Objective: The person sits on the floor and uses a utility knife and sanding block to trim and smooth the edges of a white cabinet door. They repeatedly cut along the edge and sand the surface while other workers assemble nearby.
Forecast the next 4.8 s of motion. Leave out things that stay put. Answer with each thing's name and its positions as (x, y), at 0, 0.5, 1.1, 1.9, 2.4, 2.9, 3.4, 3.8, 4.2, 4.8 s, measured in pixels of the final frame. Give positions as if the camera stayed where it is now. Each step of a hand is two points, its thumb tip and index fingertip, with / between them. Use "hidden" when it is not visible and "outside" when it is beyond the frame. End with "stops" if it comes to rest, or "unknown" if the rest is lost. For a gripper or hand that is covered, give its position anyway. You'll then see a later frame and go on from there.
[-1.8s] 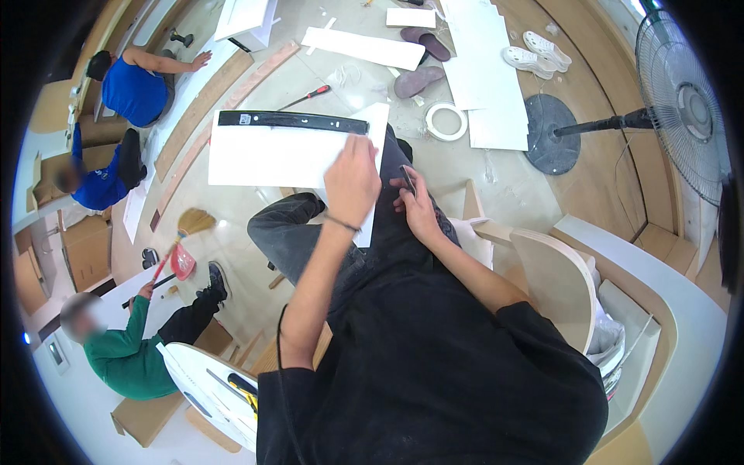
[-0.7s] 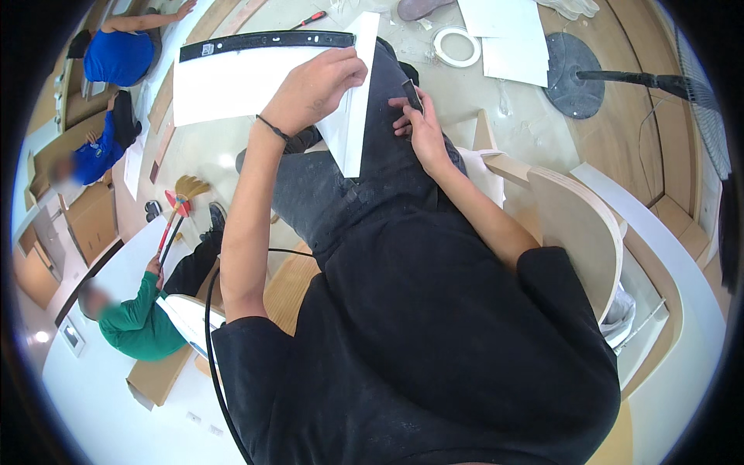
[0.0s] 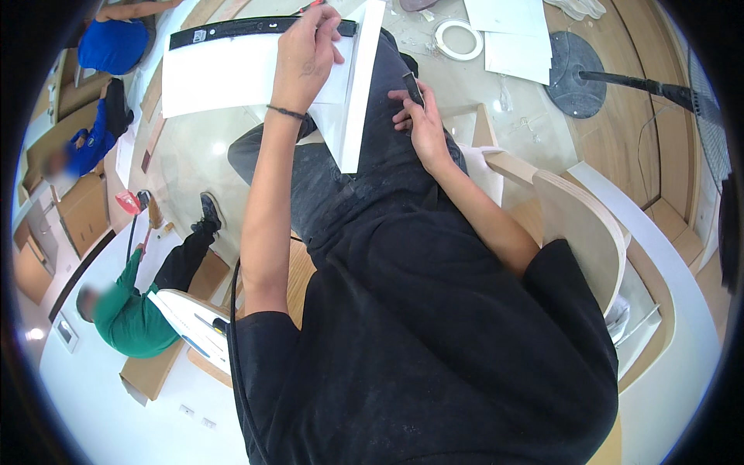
white drawer with black slide rail: (256, 70) (265, 72) (267, 74) (266, 80) (277, 68) (278, 65) (286, 53) (285, 55) stops
dark sanding block: (414, 91) (415, 93) (416, 94) (419, 91) (422, 88) (421, 23) (401, 19) (403, 34) (400, 47) (389, 56)
left hand: (336, 27)/(340, 25) (356, 82)/(349, 73) (341, 136)/(354, 90) (261, 162)/(265, 151) (309, 126)/(306, 119) (322, 137)/(302, 113) (392, 143)/(372, 103) (395, 141)/(374, 103) (393, 143)/(375, 102) (388, 138)/(367, 117)
right hand: (407, 100)/(407, 81) (408, 102)/(407, 83) (411, 101)/(409, 82) (413, 99)/(411, 80) (416, 96)/(415, 80) (427, 47)/(400, 12) (432, 55)/(377, 34) (430, 52)/(375, 40) (430, 76)/(374, 51) (423, 88)/(363, 65)

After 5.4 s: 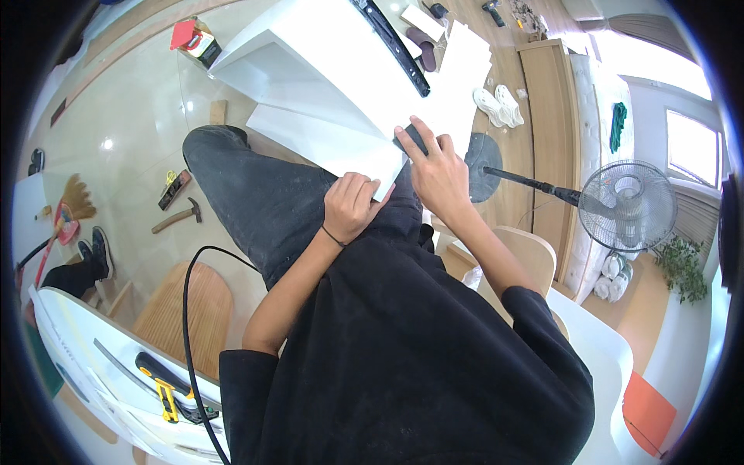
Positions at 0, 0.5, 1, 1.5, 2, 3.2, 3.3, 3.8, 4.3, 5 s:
dark sanding block: (410, 139) (417, 140) (399, 165) (393, 183) (390, 185) (384, 187) (382, 172) (385, 160) (478, 124) (446, 95)
left hand: (388, 187)/(374, 185) (389, 187)/(377, 184) (381, 185)/(365, 181) (361, 178)/(362, 139) (359, 180)/(365, 135) (360, 181)/(365, 137) (360, 180)/(365, 136) (357, 181)/(363, 137) (380, 184)/(383, 154) (417, 137)/(421, 108)
right hand: (421, 170)/(402, 138) (429, 168)/(401, 138) (409, 188)/(393, 151) (407, 198)/(385, 160) (405, 202)/(374, 166) (401, 205)/(369, 170) (402, 201)/(373, 165) (406, 189)/(376, 150) (467, 134)/(490, 106) (438, 123)/(433, 84)

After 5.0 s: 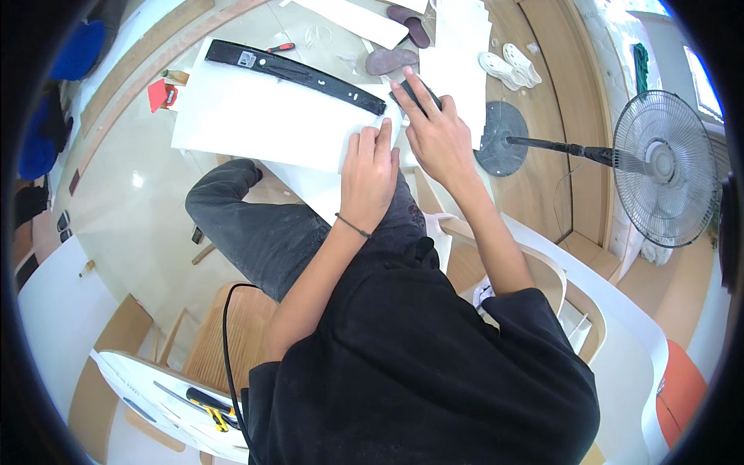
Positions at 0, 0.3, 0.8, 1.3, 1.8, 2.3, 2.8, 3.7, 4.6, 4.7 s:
white drawer with black slide rail: (288, 121) (292, 127) (292, 125) (291, 118) (289, 119) (290, 120) (293, 120) (277, 146) (291, 133) (292, 132)
dark sanding block: (416, 95) (430, 101) (422, 117) (420, 114) (419, 117) (422, 110) (420, 125) (445, 107) (436, 104) (436, 104)
left hand: (393, 154)/(388, 121) (395, 167)/(389, 138) (397, 169)/(393, 144) (397, 168)/(390, 145) (395, 163)/(389, 152) (399, 164)/(389, 147) (399, 165)/(388, 148) (400, 182)/(397, 163) (405, 153)/(400, 139) (405, 153)/(401, 139)
right hand: (417, 129)/(396, 89) (429, 140)/(398, 103) (429, 153)/(398, 120) (432, 151)/(397, 117) (433, 151)/(392, 121) (438, 136)/(397, 111) (443, 140)/(397, 120) (429, 107)/(433, 96) (421, 111)/(425, 97) (419, 110)/(425, 98)

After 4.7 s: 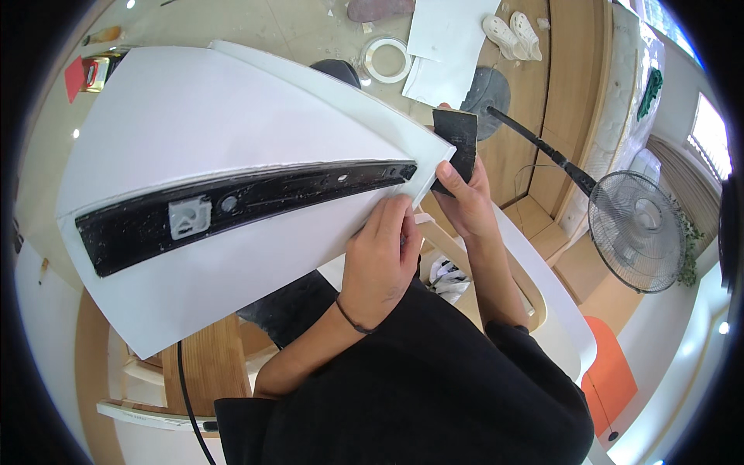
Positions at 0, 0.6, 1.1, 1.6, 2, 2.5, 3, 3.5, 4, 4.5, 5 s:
white drawer with black slide rail: (265, 198) (241, 190) (256, 118) (227, 80) (250, 92) (239, 132) (255, 172) (255, 172) (253, 187) (245, 207) (246, 223)
dark sanding block: (456, 144) (453, 125) (487, 95) (197, 429) (197, 422) (197, 422) (197, 422) (197, 422) hidden hidden hidden
yellow utility knife: (228, 426) (228, 426) (228, 426) (228, 426) (224, 416) outside (459, 300) (429, 265) (458, 248) stops
left hand: (410, 217)/(410, 204) (410, 207)/(406, 188) (423, 150)/(420, 134) (435, 122)/(431, 105) (424, 119)/(425, 102) (398, 169)/(407, 143) (389, 283)/(416, 258) (404, 251)/(410, 237) (396, 224)/(404, 198) (391, 239)/(403, 201) (393, 240)/(405, 214)
right hand: (439, 164)/(439, 118) (432, 149)/(435, 116) (471, 94)/(481, 73) (207, 423)/(193, 433) (225, 398)/(218, 394) outside/(219, 464) (427, 316)/(451, 301) (429, 280)/(444, 242) (457, 213)/(443, 207) (425, 208)/(427, 203) (428, 221)/(428, 210)

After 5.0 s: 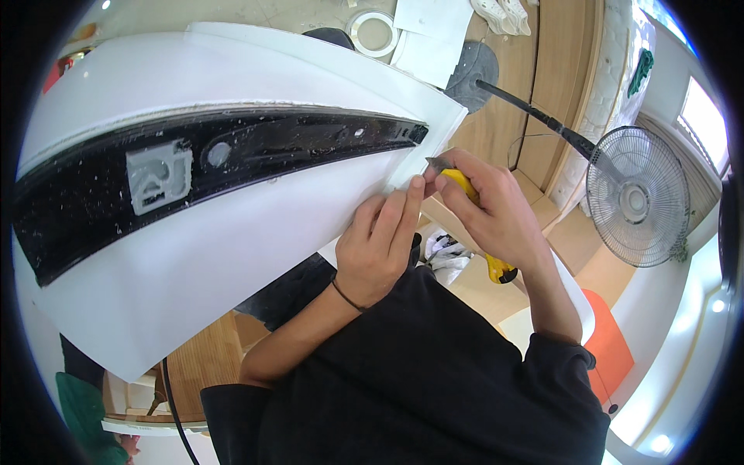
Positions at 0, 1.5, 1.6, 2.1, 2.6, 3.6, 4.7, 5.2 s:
white drawer with black slide rail: (232, 198) (227, 199) (229, 201) (228, 203) (227, 201) (220, 195) stops

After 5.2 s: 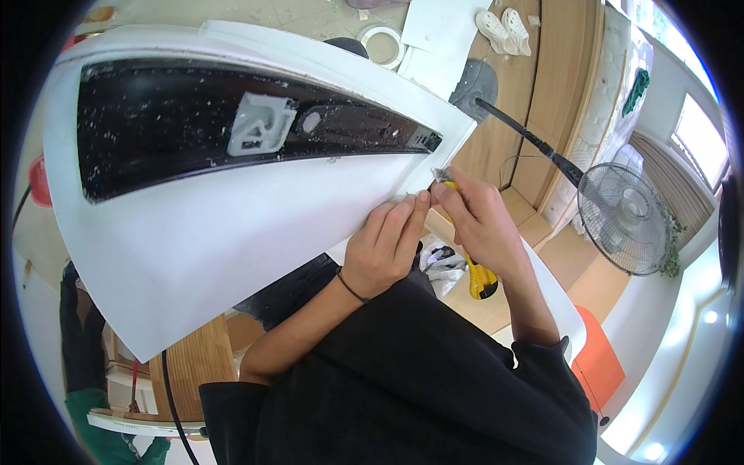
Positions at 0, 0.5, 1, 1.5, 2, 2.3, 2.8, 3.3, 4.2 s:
white drawer with black slide rail: (246, 184) (253, 182) (250, 177) (268, 160) (284, 155) (283, 155) (270, 161) (268, 167) (287, 110)
yellow utility knife: (468, 232) (473, 232) (477, 235) (443, 210) (445, 210) (444, 209) (444, 213) (452, 207) (494, 152)
left hand: (410, 219)/(420, 191) (408, 221)/(420, 189) (415, 212)/(421, 179) (412, 184)/(417, 167) (404, 182)/(412, 171) (404, 179)/(412, 169) (395, 197)/(399, 187) (401, 197)/(410, 180) (403, 235)/(418, 207)
right hand: (436, 188)/(442, 198) (436, 187)/(445, 194) (458, 181)/(450, 196) (447, 150)/(429, 162) (445, 153)/(426, 166) (443, 152)/(424, 164) (446, 154)/(424, 166) (453, 176)/(440, 172) (485, 152)/(480, 128)

